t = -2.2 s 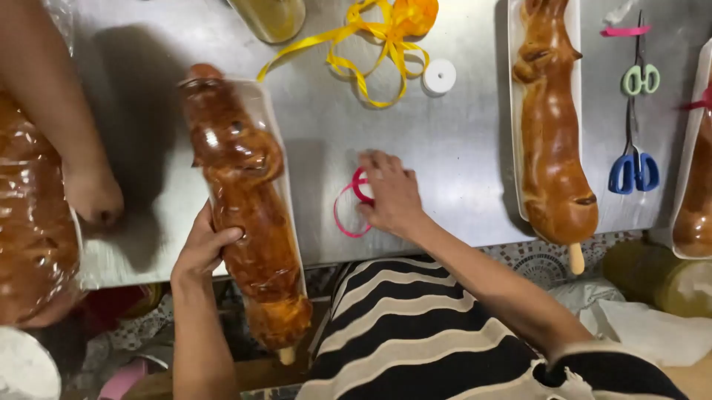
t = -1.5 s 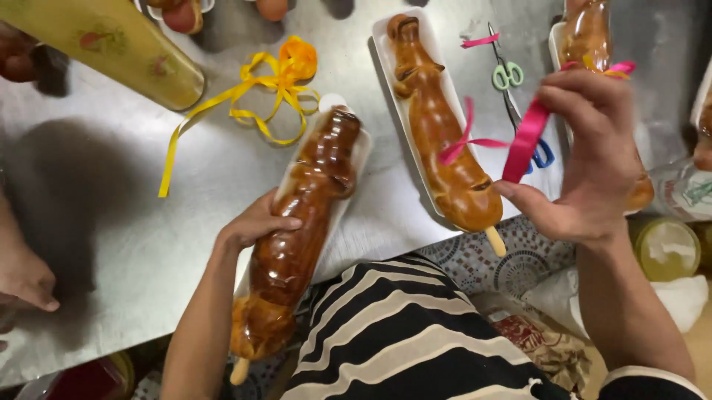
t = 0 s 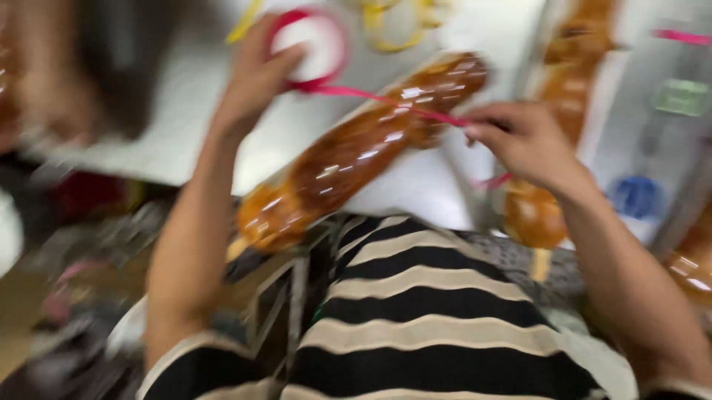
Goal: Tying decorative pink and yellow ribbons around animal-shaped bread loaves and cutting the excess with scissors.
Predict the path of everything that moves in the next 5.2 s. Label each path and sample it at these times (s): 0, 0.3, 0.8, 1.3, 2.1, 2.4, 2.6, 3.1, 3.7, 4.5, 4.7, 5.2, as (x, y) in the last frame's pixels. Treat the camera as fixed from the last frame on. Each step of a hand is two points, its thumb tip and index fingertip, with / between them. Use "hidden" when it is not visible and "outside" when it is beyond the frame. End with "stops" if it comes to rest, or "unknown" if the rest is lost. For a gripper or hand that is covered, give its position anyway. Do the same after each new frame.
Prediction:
pink ribbon spool: (308, 48) (288, 71) (294, 92) stops
length of pink ribbon: (395, 103) (419, 68) (454, 16) (454, 47) (476, 93) (473, 113) (471, 125) (427, 171) (437, 166) (372, 116) (371, 123) (362, 116)
left hand: (304, 48)/(299, 23) (289, 66)/(282, 62) (439, 24)/(442, 18) (423, 44)/(423, 44) (421, 57)/(417, 56) (423, 63)/(418, 59) (418, 55)/(416, 56) (375, 90)/(372, 95) (369, 92)/(364, 105) (387, 133)/(396, 130) (381, 133)/(395, 138) (384, 138)/(396, 144)
right hand: (467, 128)/(460, 125) (492, 47)/(489, 56) (470, 6)/(467, 17) (484, 53)/(482, 59) (479, 99)/(478, 99) (470, 123)/(472, 123) (471, 125)/(472, 130) (438, 188)/(436, 190) (467, 180)/(463, 181) (344, 70)/(349, 77) (333, 67)/(327, 47) (374, 136)/(374, 131)

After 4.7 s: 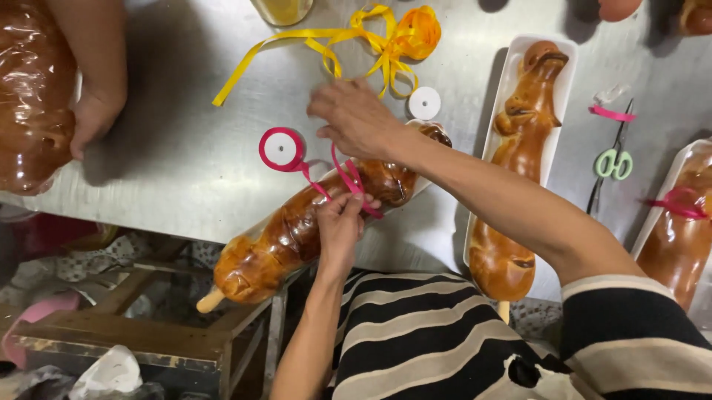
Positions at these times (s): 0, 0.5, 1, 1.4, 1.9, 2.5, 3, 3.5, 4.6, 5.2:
length of pink ribbon: (352, 183) (343, 177) (355, 189) (353, 188) (354, 185) (361, 191) (365, 189) (369, 207) (353, 196) (350, 193)
left hand: (360, 193)/(373, 197) (363, 196)/(374, 202) (361, 198)/(353, 180) (358, 200)/(349, 186) (358, 194)/(360, 188) (371, 199)/(374, 194) (370, 200)/(372, 196) (365, 202)/(370, 200) (369, 205)/(373, 200) (356, 201)/(361, 202)
right hand: (318, 135)/(312, 117) (353, 197)/(354, 191) (368, 181)/(352, 177) (368, 183)/(354, 170) (364, 197)/(365, 190) (374, 173)/(374, 177) (376, 145)/(372, 113) (384, 242)/(388, 242) (279, 108)/(269, 93) (366, 193)/(364, 193)

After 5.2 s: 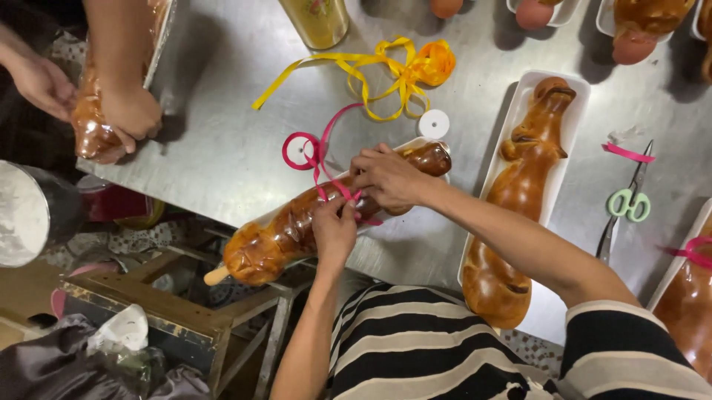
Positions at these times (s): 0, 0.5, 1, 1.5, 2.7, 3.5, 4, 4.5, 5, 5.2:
length of pink ribbon: (347, 193) (350, 195) (361, 186) (365, 187) (358, 179) (360, 182) (361, 183) (360, 183) (358, 185) (358, 188)
left hand: (352, 202)/(358, 204) (349, 194)/(361, 205) (357, 191)/(367, 202) (360, 192)/(367, 198) (311, 147)/(319, 131) (366, 200)/(364, 199) (360, 197)/(366, 199) (357, 203)/(360, 201) (356, 211)/(361, 212) (358, 210)/(361, 214)
right hand: (361, 194)/(360, 194) (348, 188)/(363, 188) (371, 187)/(374, 186) (405, 57)/(396, 41) (360, 167)/(360, 165) (364, 163)/(365, 163) (364, 161)/(367, 160) (370, 164)/(375, 163) (362, 161)/(366, 159) (372, 164)/(376, 161)

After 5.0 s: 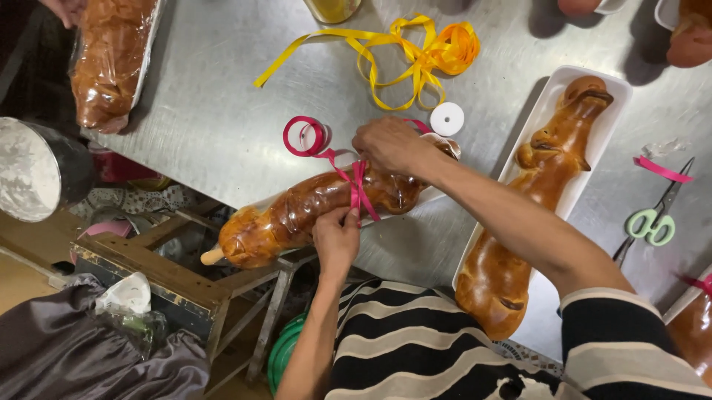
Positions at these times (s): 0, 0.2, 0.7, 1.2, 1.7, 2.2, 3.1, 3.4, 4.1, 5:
left hand: (352, 210)/(358, 212) (355, 209)/(359, 212) (357, 209)/(365, 213) (360, 199)/(370, 197) (357, 196)/(353, 196) (349, 196)/(355, 195) (367, 198)/(370, 198) (367, 200)/(369, 196) (346, 188)/(345, 181) (333, 185)/(337, 177)
right hand: (364, 158)/(369, 156) (374, 163)/(379, 160) (371, 155)/(381, 156) (364, 199)/(362, 201) (350, 184)/(349, 186) (353, 185)/(353, 187) (362, 204)/(364, 187) (365, 207)/(370, 199) (388, 212)/(387, 212) (371, 227)/(374, 224)

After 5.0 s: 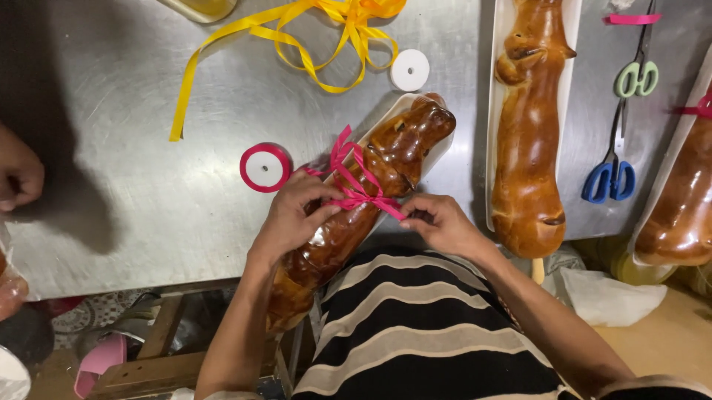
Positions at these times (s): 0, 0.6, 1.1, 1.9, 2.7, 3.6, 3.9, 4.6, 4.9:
left hand: (343, 210)/(342, 199) (343, 221)/(348, 219) (334, 219)/(337, 210) (344, 233)/(346, 233) (341, 243)/(340, 225) (321, 210)/(318, 219) (326, 218)/(318, 190) (348, 158)/(352, 157) (290, 140)/(274, 148)
right hand: (399, 225)/(400, 220) (400, 225)/(404, 224) (405, 216)/(407, 215) (414, 198)/(408, 201) (419, 206)/(416, 204) (416, 197)/(414, 202) (434, 199)/(429, 184) (574, 204)/(580, 191) (650, 214)/(673, 203)

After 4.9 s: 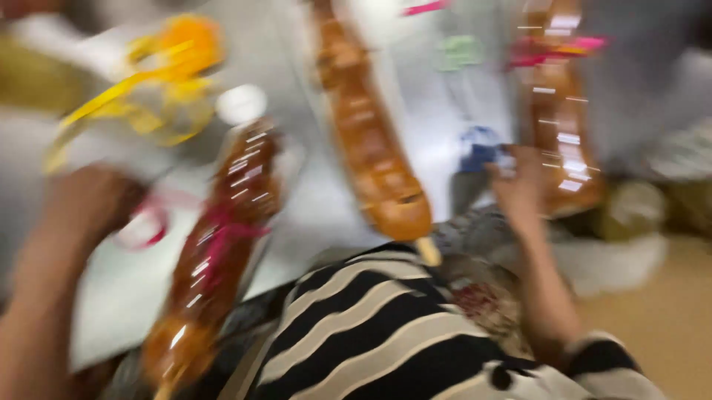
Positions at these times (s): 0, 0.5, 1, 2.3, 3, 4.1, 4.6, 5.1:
length of pink ribbon: (226, 230) (226, 230) (223, 227) (199, 233) (209, 233) (210, 233) (217, 230) (236, 236)
blue-handled scissors: (478, 144) (466, 135) (479, 191) (279, 257) (293, 229) (290, 206) (498, 188) (463, 156)
left hand: (133, 193)/(123, 204) (129, 201)/(142, 186) (182, 212)/(200, 186) (149, 210)/(153, 203) (175, 202)/(176, 200) (167, 168)/(160, 178) (191, 244)/(190, 235) (252, 256)/(256, 250)
right hand: (493, 164)/(506, 148) (469, 158)/(475, 163) (455, 220)/(456, 198) (235, 288)/(252, 275) (265, 267)/(279, 233) (254, 235)/(264, 208) (478, 193)/(489, 184) (462, 176)/(471, 183)

